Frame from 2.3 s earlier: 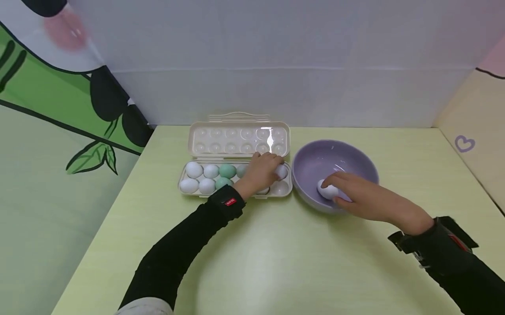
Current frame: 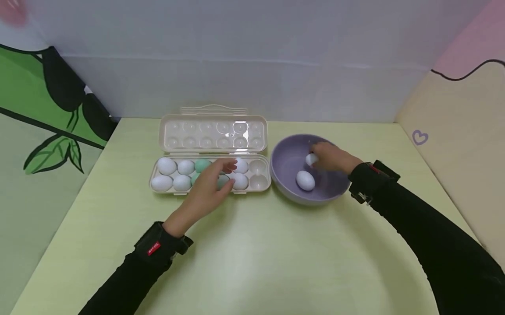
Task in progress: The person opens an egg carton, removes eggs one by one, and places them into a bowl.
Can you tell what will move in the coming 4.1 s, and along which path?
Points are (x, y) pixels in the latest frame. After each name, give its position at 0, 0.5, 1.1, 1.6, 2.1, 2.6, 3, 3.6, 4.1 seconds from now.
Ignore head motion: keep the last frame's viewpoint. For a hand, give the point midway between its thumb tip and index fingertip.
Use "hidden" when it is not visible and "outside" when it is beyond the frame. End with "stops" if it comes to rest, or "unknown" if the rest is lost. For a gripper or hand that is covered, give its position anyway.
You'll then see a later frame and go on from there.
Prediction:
white egg: (240, 181) (240, 181) (241, 180) (241, 181) (248, 161) (266, 165) (270, 168) (295, 138) (289, 155)
left hand: (229, 171) (223, 175) (234, 178) (233, 182) (240, 158) (254, 162) (257, 163) (227, 166) (221, 169)
right hand: (303, 161) (300, 163) (300, 155) (289, 169) (278, 166) (256, 166) (259, 170) (286, 141) (281, 156)

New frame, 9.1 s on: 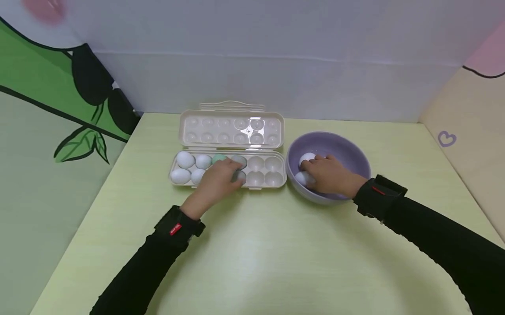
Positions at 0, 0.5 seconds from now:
right hand: (297, 176) (313, 162)

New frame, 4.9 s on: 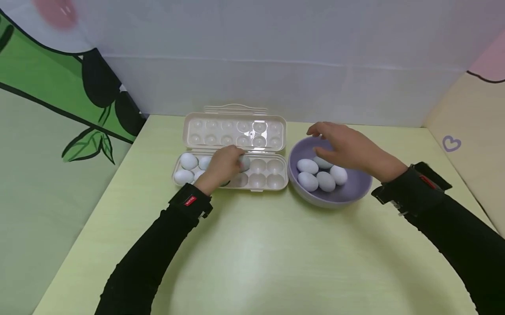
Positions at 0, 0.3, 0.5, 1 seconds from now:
pale grey-green egg: (243, 163) (259, 156) (276, 159) (307, 150)
left hand: (235, 161) (250, 153) (266, 154) (260, 155)
right hand: (305, 142) (288, 155) (275, 165) (300, 153)

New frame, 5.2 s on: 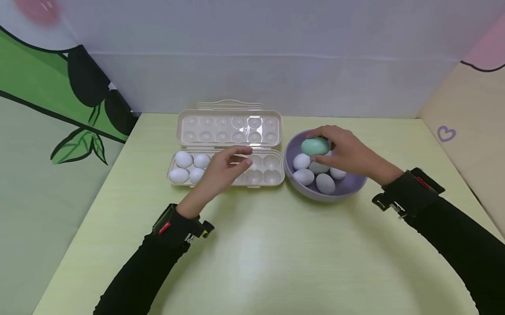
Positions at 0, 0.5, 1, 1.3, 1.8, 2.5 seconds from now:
mint green egg: (315, 146) (342, 145) (337, 154) (333, 157) (336, 159) (340, 164)
left hand: (245, 156) (217, 157) (219, 156) (218, 156) (219, 157) (216, 169)
right hand: (303, 150) (331, 146) (331, 154) (329, 159) (330, 159) (319, 141)

